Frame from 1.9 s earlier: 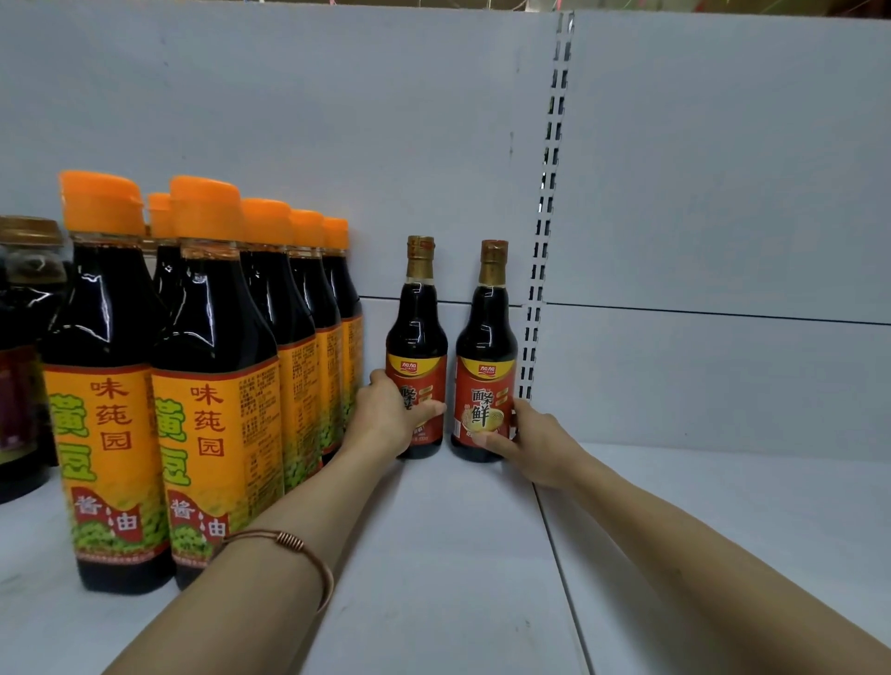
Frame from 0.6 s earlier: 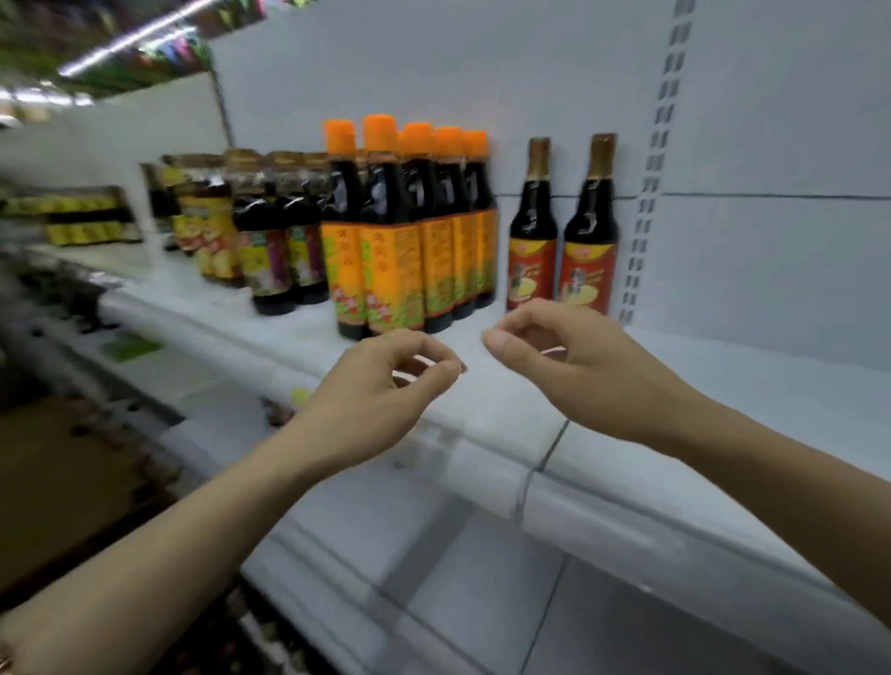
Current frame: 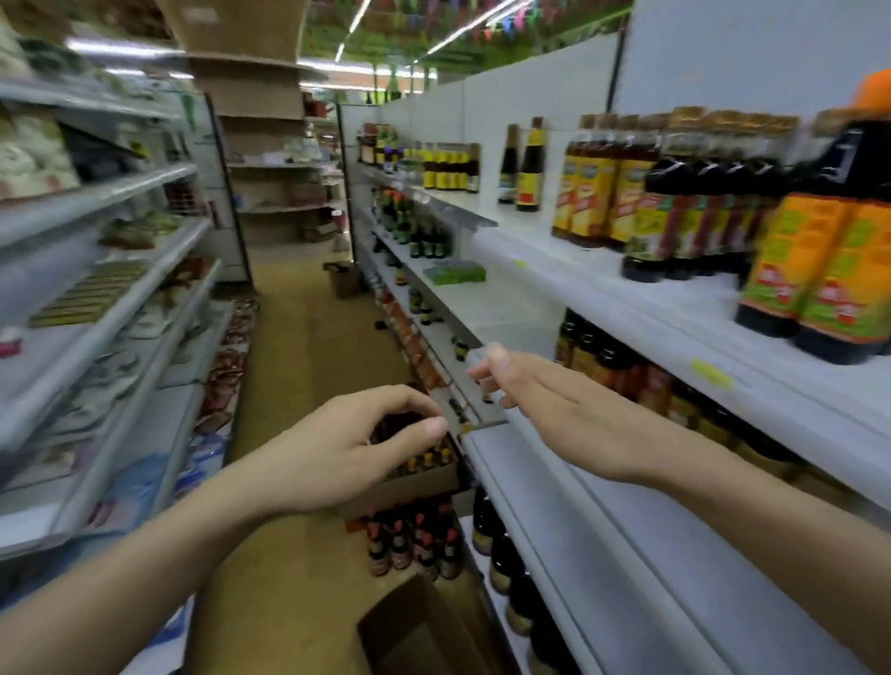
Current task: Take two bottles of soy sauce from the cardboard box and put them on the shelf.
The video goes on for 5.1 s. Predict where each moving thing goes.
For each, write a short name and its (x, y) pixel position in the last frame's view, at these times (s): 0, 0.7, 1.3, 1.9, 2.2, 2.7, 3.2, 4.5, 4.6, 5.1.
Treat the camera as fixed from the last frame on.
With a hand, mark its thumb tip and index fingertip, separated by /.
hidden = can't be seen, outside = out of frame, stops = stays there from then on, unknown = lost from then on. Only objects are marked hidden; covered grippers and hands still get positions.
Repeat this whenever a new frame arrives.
red-label soy sauce bottle: hidden hidden hidden (414, 432) (414, 432) (414, 432) (418, 444) (398, 352) (394, 335) (376, 262)
red-label soy sauce bottle: hidden hidden hidden (429, 427) (429, 427) (429, 427) (435, 441) (419, 351) (418, 334) (392, 267)
left hand: (444, 420)/(458, 407) (283, 328)/(293, 329) (311, 310)/(317, 313) (358, 310)/(356, 315) (378, 337)/(380, 339) (409, 413)/(415, 414) (420, 440)/(421, 445) (413, 348)/(407, 349) (409, 329)/(404, 332) (396, 255)/(385, 259)
right hand: (491, 342)/(456, 364) (301, 295)/(317, 311) (339, 286)/(348, 296) (381, 307)/(382, 312) (398, 336)/(398, 337) (423, 410)/(422, 412) (426, 438)/(436, 442) (429, 340)/(427, 346) (428, 323)/(425, 329) (406, 250)/(401, 257)

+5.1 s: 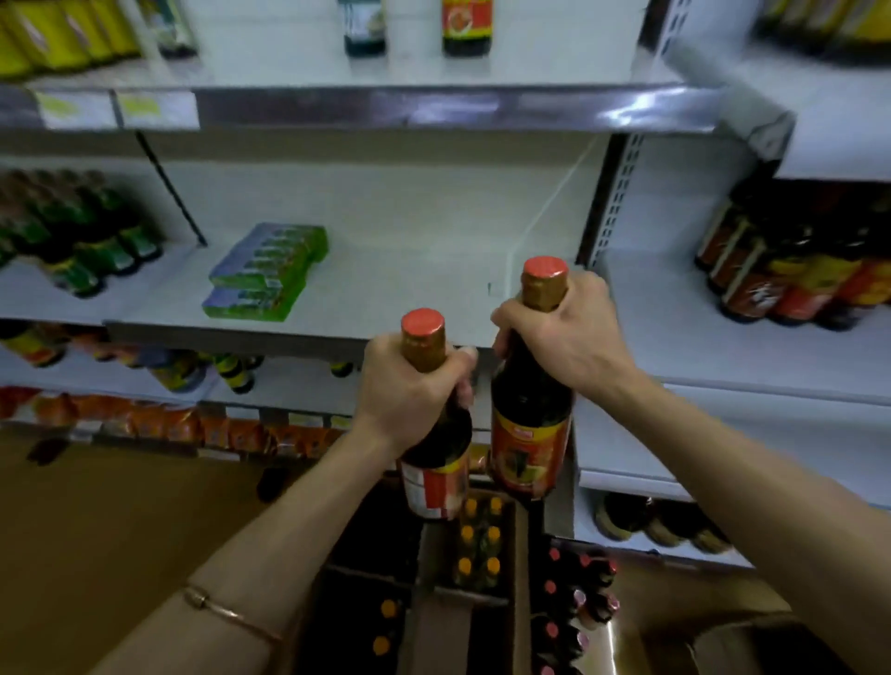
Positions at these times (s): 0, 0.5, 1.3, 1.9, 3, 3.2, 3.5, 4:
red-label soy sauce bottle: (433, 425) (784, 288) hidden hidden hidden hidden outside outside
red-label soy sauce bottle: (533, 392) outside hidden hidden hidden outside outside outside
left hand: (472, 346)/(467, 389) outside unknown
right hand: (497, 310)/(502, 338) outside unknown

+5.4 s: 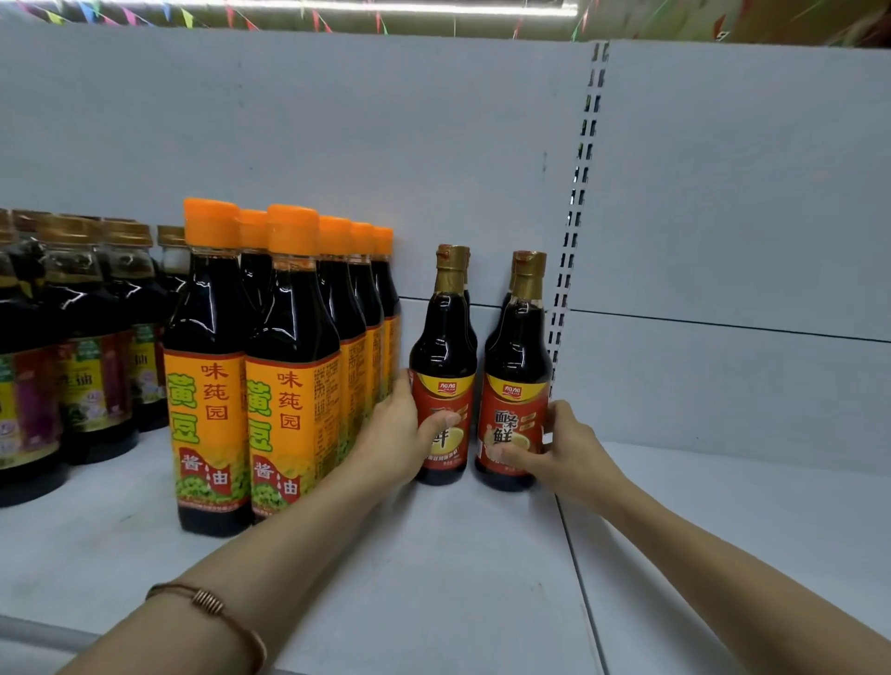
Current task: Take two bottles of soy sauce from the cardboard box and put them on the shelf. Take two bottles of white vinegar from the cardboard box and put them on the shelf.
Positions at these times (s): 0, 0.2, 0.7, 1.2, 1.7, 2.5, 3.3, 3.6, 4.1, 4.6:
left hand: (458, 410)/(426, 362) (454, 406)/(429, 360) (457, 406)/(425, 359) (486, 472)/(468, 412) unknown
right hand: (489, 446)/(527, 410) (489, 446)/(527, 409) (489, 445)/(526, 409) (542, 434)/(543, 402) unknown

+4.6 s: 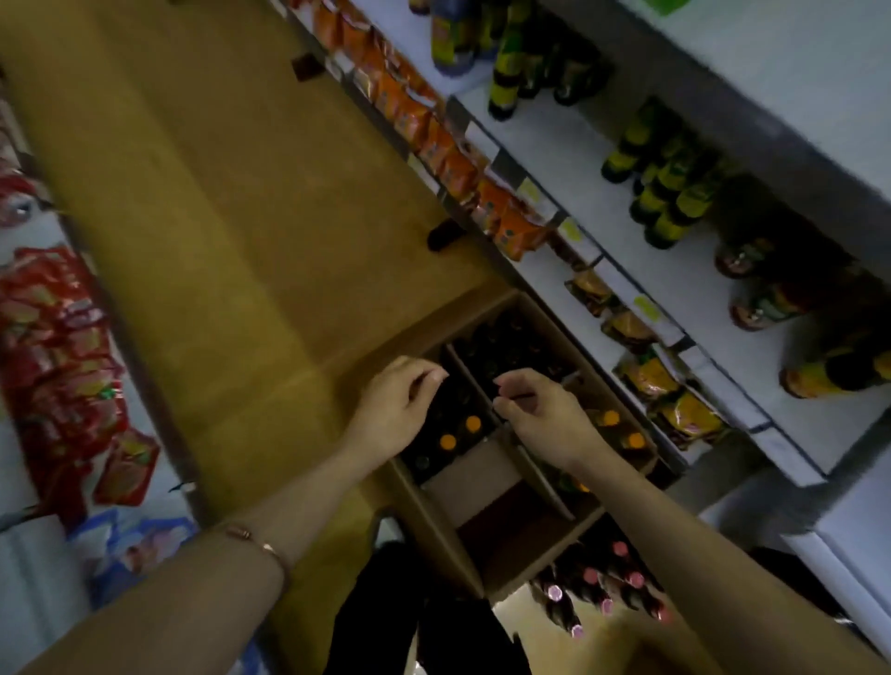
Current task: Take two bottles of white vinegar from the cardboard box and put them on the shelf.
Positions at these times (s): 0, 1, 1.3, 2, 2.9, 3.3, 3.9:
clear white vinegar bottle: (447, 444) (448, 446) (445, 442) (472, 421) hidden hidden hidden
clear white vinegar bottle: (473, 426) (475, 425) (477, 426) (525, 406) hidden hidden hidden
left hand: (437, 368)/(449, 373) (461, 441)/(448, 427) (461, 433)/(455, 435) (498, 417)/(489, 417) unknown
right hand: (496, 392)/(494, 375) (465, 438)/(467, 410) (463, 432)/(463, 415) (504, 395)/(505, 390) unknown

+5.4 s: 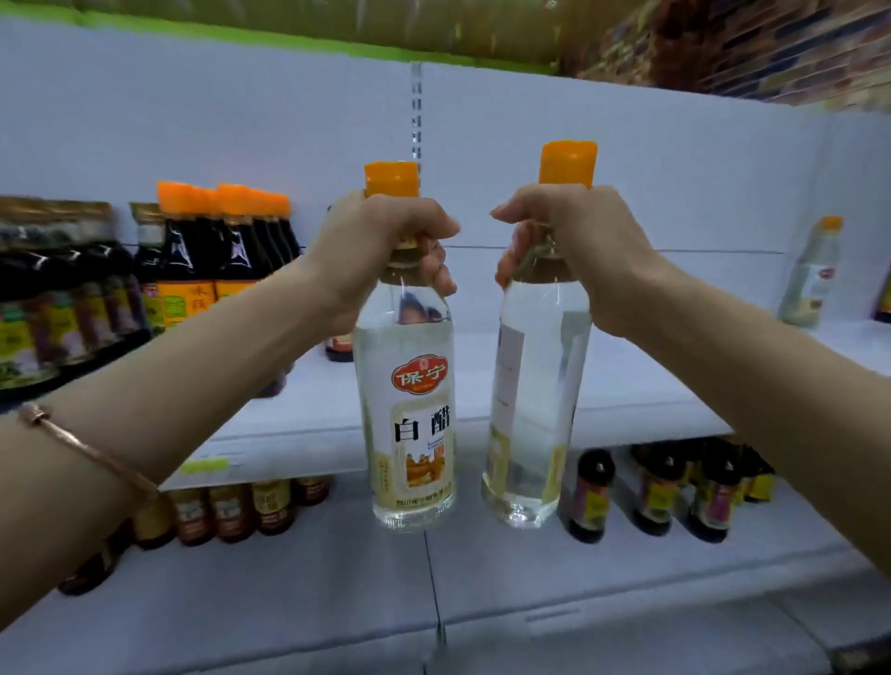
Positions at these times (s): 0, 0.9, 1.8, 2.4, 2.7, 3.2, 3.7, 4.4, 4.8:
clear white vinegar bottle: (405, 362) (345, 307) (373, 296) (461, 288) (448, 282) (443, 276) stops
clear white vinegar bottle: (540, 351) (402, 299) (418, 293) (501, 286) (487, 280) (478, 276) stops
left hand: (452, 227)/(431, 240) (365, 238)/(363, 251) (398, 360)/(388, 322) (475, 336)/(448, 294) (461, 325)/(433, 296) (451, 319)/(418, 281) (443, 319)/(413, 281) (449, 335)/(430, 298) (445, 315)/(447, 322)
right hand: (494, 205)/(508, 231) (371, 224)/(381, 238) (411, 357)/(411, 321) (489, 339)/(491, 313) (475, 331)/(484, 308) (463, 328)/(481, 305) (458, 324)/(478, 305) (466, 319)/(490, 301) (459, 313)/(463, 299)

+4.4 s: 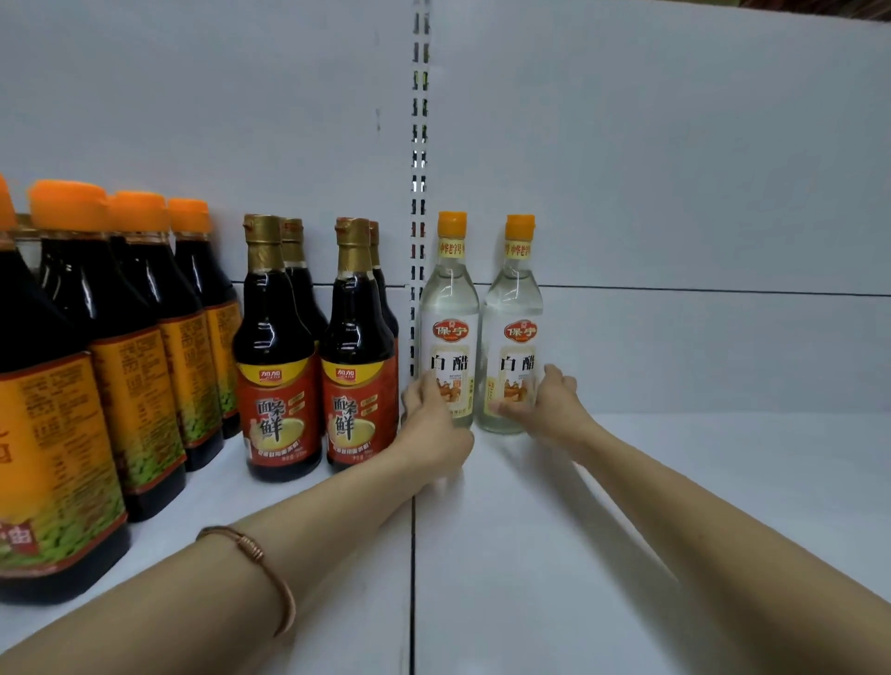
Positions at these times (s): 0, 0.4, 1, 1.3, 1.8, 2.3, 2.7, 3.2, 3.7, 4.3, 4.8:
clear white vinegar bottle: (511, 331) (509, 350) (509, 350) hidden hidden hidden hidden hidden hidden hidden hidden
left hand: (458, 435)/(432, 366) (429, 449)/(436, 455) unknown
right hand: (491, 402)/(532, 369) (458, 448)/(475, 401) unknown

